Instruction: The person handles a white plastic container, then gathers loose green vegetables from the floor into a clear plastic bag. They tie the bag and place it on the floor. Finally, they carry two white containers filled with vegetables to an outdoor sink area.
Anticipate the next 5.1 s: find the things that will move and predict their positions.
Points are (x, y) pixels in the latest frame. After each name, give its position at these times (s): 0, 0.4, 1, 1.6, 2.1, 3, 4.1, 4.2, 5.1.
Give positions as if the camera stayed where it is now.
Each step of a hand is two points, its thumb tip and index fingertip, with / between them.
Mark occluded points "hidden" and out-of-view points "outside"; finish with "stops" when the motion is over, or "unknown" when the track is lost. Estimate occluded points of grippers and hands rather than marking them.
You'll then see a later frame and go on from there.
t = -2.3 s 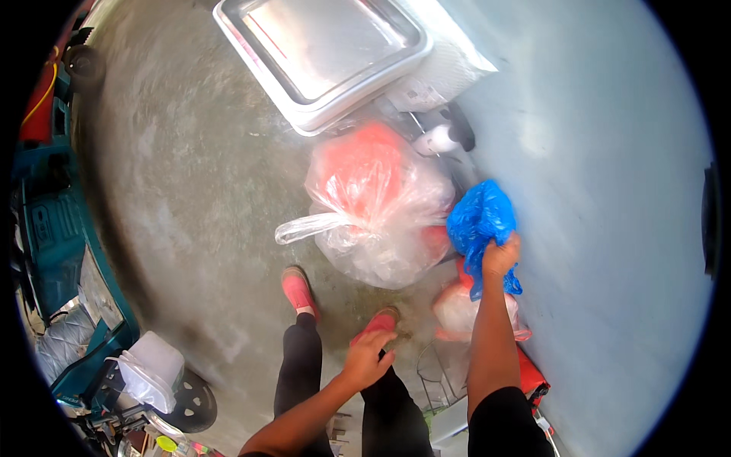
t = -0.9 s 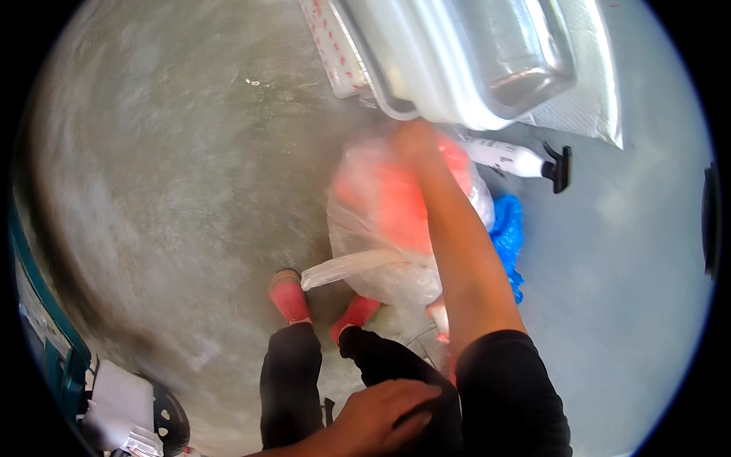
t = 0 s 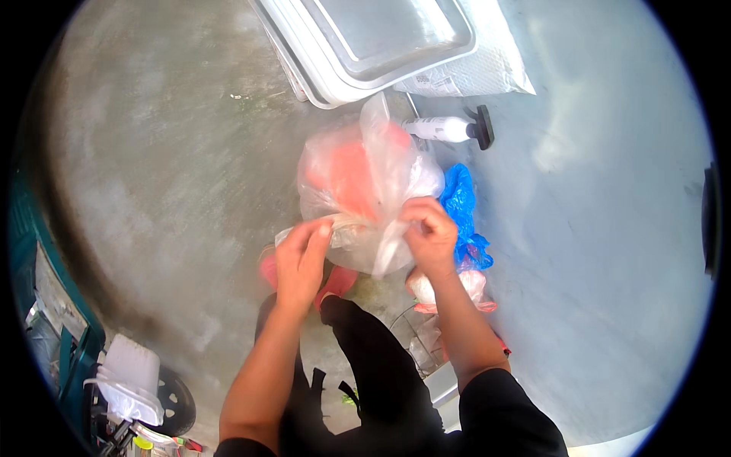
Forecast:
clear plastic bag: (383, 183) (361, 240) (334, 387) (349, 416) (344, 428) (373, 395) (359, 384) (360, 383) (351, 394)
clear plastic bag: hidden hidden hidden hidden hidden hidden (420, 356) (413, 359) (383, 363)
left hand: (325, 231)/(328, 225) (348, 265)/(346, 270) (313, 389)/(305, 394) (330, 414)/(325, 419) (333, 416)/(341, 412) (354, 394)/(356, 390) (347, 385)/(351, 385) (348, 386)/(352, 385) (350, 401)/(349, 394)
right hand: (404, 224)/(402, 219) (385, 300)/(377, 300) (361, 396)/(365, 392) (377, 416)/(387, 408) (360, 428)/(365, 421) (387, 398)/(389, 395) (406, 375)/(411, 370) (403, 378)/(407, 372) (356, 391)/(357, 387)

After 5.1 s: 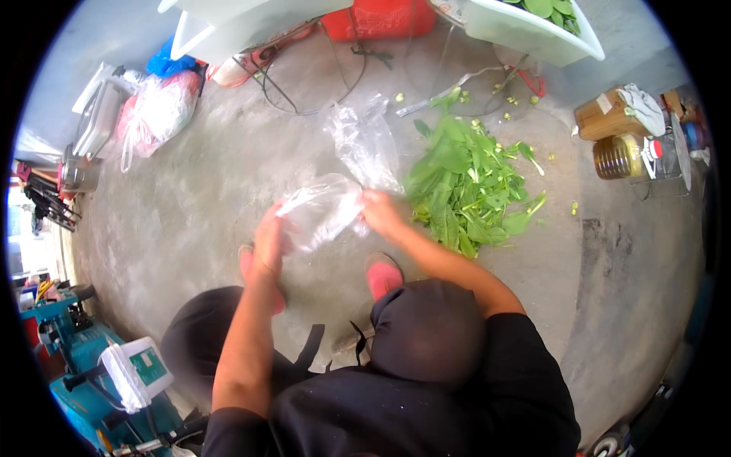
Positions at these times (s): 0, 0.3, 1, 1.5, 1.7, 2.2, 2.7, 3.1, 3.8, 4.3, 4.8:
clear plastic bag: (320, 213) (341, 227) (324, 199) (295, 209) (305, 217) (305, 210) (319, 220) (326, 206) (344, 201) (340, 175) (346, 183)
clear plastic bag: (365, 141) (365, 141) (365, 141) (365, 141) (374, 150) (385, 10) outside outside outside hidden hidden
bunch of leafy greens: (466, 183) (466, 183) (466, 183) (466, 183) (466, 183) (466, 183) (466, 183) (466, 183) (443, 193) (448, 196) (466, 201)
left hand: (286, 213)/(292, 209) (337, 240)/(338, 234) (312, 197)/(317, 194) (262, 217)/(273, 219) (273, 219)/(284, 221) (279, 209)/(286, 213) (301, 213)/(307, 218) (307, 196)/(315, 202) (319, 191)/(327, 198) (312, 179)/(319, 182) (318, 182)/(326, 183)
right hand: (353, 208)/(349, 201) (336, 253)/(330, 240) (335, 212)/(332, 184) (369, 182)/(372, 148) (387, 175)/(385, 157) (392, 1)/outside outside (419, 71)/(427, 60) (426, 175)/(453, 149) (422, 175)/(446, 140) (479, 186)/(470, 159)

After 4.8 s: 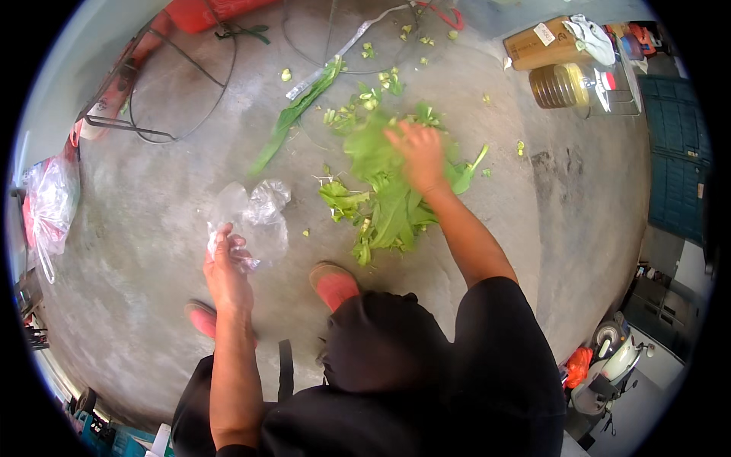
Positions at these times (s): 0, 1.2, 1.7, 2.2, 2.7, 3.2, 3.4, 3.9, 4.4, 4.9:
clear plastic bag: (251, 219) (279, 205) (288, 195) (279, 178) (303, 176) (308, 179) (311, 177) (261, 203) stops
bunch of leafy greens: (394, 177) (391, 161) (400, 155) (326, 227) (321, 185) (311, 180) (316, 165) (263, 208) (274, 204) (268, 199)
handful of green vegetable scraps: hidden hidden hidden (435, 182) (435, 182) (435, 182) (435, 182) (435, 182) (390, 185) (388, 185)
left hand: (219, 235)/(230, 227) (230, 211)/(243, 204) (259, 187)/(269, 182) (269, 175)/(271, 174) (305, 240)/(310, 229) (317, 281)/(317, 276) (328, 277)/(334, 264) (203, 254)/(203, 232) (202, 267)/(201, 249) (200, 266)/(201, 252)
right hand: (404, 155)/(388, 129) (393, 157)/(390, 116) (405, 156)/(406, 135) (333, 219)/(325, 194) (333, 161)/(319, 160) (337, 127)/(320, 126) (332, 121)/(321, 117) (322, 149)/(318, 143) (418, 160)/(429, 146) (465, 126)/(475, 116)

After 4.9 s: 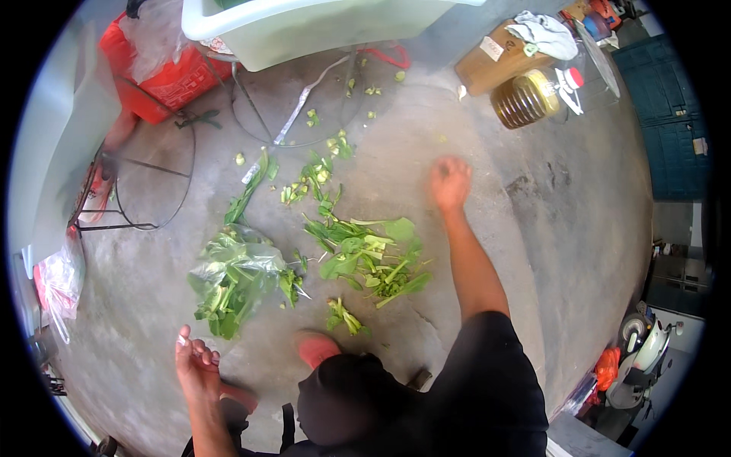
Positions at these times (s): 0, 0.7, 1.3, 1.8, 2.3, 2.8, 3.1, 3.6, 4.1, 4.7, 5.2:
clear plastic bag: (235, 279) (239, 276) (236, 278) (231, 279) (237, 282) (235, 284) (230, 287) (240, 297) (226, 312) (227, 316) (215, 328)
bunch of leafy greens: (234, 283) (237, 280) (234, 278) (231, 281) (235, 283) (233, 287) (228, 289) (235, 301) (222, 319) (226, 324) (231, 342)
long green leaf: (249, 190) (249, 190) (249, 190) (223, 206) (250, 241) (250, 241) (250, 241) (250, 241) (262, 254) (276, 270) (201, 293)
left hand: (186, 340)/(187, 328) (192, 332)/(194, 322) (197, 331)/(200, 322) (203, 332)/(203, 323) (208, 334)/(209, 325) (201, 334)/(204, 325) (194, 334)/(198, 326) (187, 345)/(190, 333) (170, 341)/(171, 317) (195, 341)/(197, 320) (227, 363)/(227, 331)
right hand: (434, 172)/(444, 158) (351, 133)/(360, 116) (318, 137)/(317, 134) (256, 181)/(249, 164) (321, 145)/(323, 135) (318, 175)/(320, 164) (297, 237)/(287, 214) (345, 229)/(340, 211) (304, 304)/(308, 269) (348, 245)/(339, 231) (205, 281)/(201, 265)

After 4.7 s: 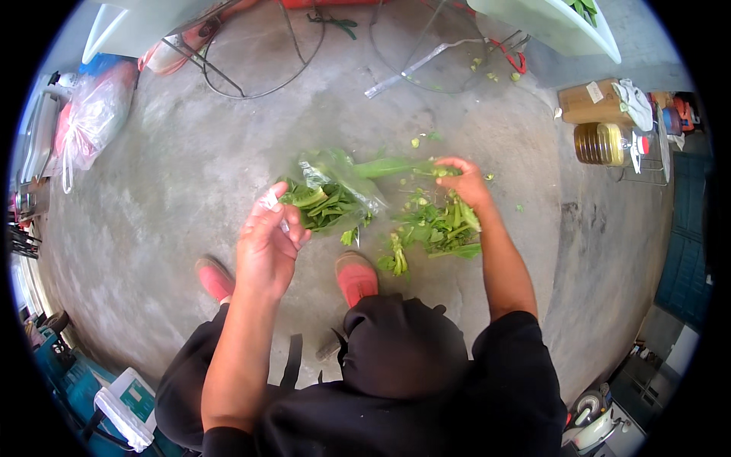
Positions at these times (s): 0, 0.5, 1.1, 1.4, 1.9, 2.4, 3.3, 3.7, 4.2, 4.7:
clear plastic bag: (329, 191) (322, 194) (336, 191) (339, 190) (338, 186) (334, 188) (319, 189) (308, 166) (308, 164) (312, 160)
bunch of leafy greens: (323, 200) (334, 215) (330, 195) (334, 193) (333, 189) (329, 191) (319, 194) (305, 170) (305, 167) (308, 163)
long green leaf: (394, 168) (281, 170) (344, 190) (344, 192) (343, 190) (341, 191) hidden hidden hidden hidden
handful of green vegetable scraps: (443, 225) (443, 225) (443, 225) (416, 243) (412, 195) (423, 201) (339, 195) hidden hidden hidden
left hand: (278, 206)/(283, 187) (324, 236)/(326, 205) (249, 201)/(265, 175) (257, 203)/(270, 178) (264, 201)/(271, 178) (266, 204)/(272, 182) (235, 190)/(247, 173) (194, 190)/(199, 165) (229, 204)/(229, 179) (229, 207)/(229, 184)
right hand: (436, 185)/(433, 170) (286, 163)/(286, 146) (436, 213)/(447, 175) (390, 269)/(403, 224) (418, 196)/(405, 161) (416, 199)/(408, 194) (397, 189)/(393, 180) (398, 140)/(393, 140) (425, 233)/(428, 229) (463, 198)/(467, 192)

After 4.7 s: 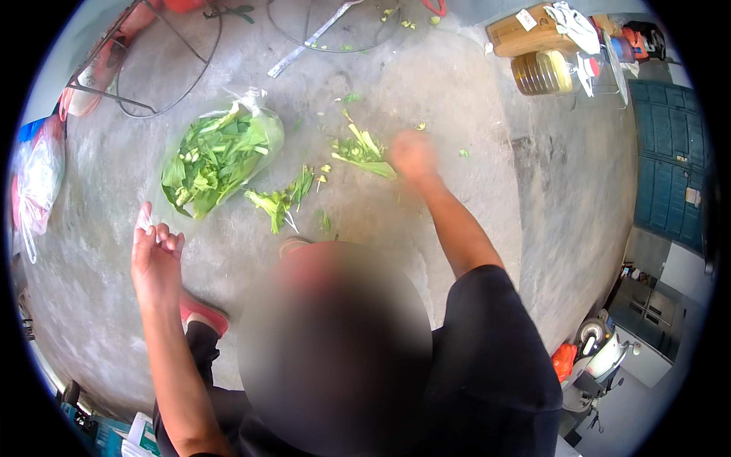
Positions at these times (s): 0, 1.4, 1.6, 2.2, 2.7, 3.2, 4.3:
clear plastic bag: (220, 157) (206, 162) (211, 152) (205, 152) (208, 152) (206, 156) (211, 153)
bunch of leafy greens: (217, 160) (204, 167) (208, 154) (200, 156) (205, 156) (202, 160) (207, 157)
few green leaves and stems: (363, 153) (325, 167) (187, 188) (194, 162) (201, 158) (198, 163) hidden
leafy scraps with white stems: (282, 202) (282, 202) (282, 202) (317, 176) (340, 143) (330, 146) hidden
left hand: (150, 228)/(150, 204) (156, 228)/(158, 207) (152, 219)/(157, 198) (123, 208)/(130, 186) (126, 210)/(132, 187) (130, 211)/(138, 189) (124, 213)/(132, 191)
right hand: (401, 155)/(405, 148) (307, 164)/(300, 148) (202, 184)/(186, 186) (317, 176)/(301, 168) (340, 150)/(342, 119) (328, 144)/(325, 130) (317, 152)/(314, 143)

